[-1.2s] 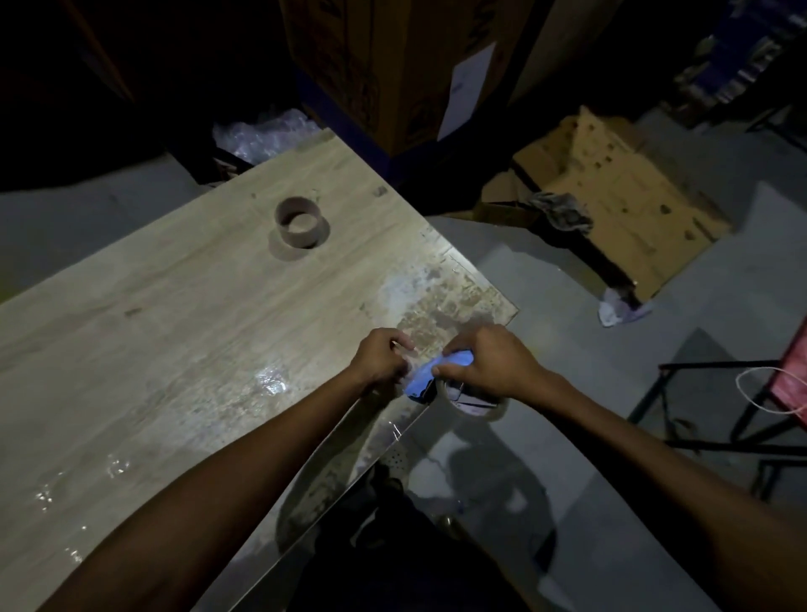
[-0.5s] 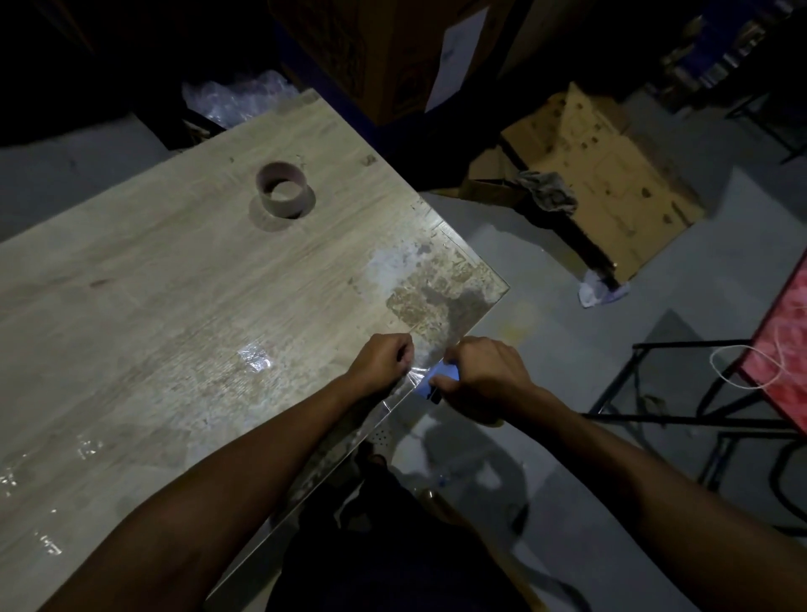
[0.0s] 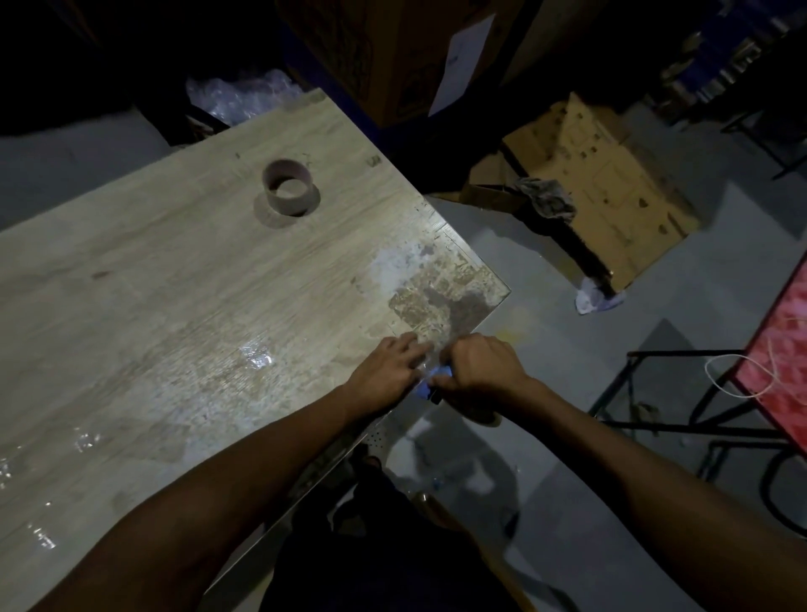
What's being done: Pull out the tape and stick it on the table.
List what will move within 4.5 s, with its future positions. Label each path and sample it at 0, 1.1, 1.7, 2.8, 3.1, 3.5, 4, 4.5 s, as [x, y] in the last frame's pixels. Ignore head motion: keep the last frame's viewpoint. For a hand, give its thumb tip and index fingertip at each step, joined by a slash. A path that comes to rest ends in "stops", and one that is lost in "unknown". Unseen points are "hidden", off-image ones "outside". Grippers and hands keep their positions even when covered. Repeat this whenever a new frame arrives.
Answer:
blue tape dispenser with clear tape roll: [448, 391] [416, 373] [425, 393] [294, 361] [226, 374] [178, 383] [189, 385] [200, 384]
left hand: [420, 377]/[420, 373] [411, 417]/[413, 378] [400, 406]/[408, 392] [171, 391]/[190, 395] [134, 391]/[157, 405] [143, 394]/[144, 402] [157, 388]/[154, 392] [163, 393]/[155, 393]
right hand: [429, 380]/[454, 377] [384, 364]/[390, 348] [419, 400]/[413, 375] [293, 323]/[291, 345] [229, 336]/[230, 354] [199, 347]/[189, 362] [199, 347]/[205, 358] [214, 346]/[215, 356]

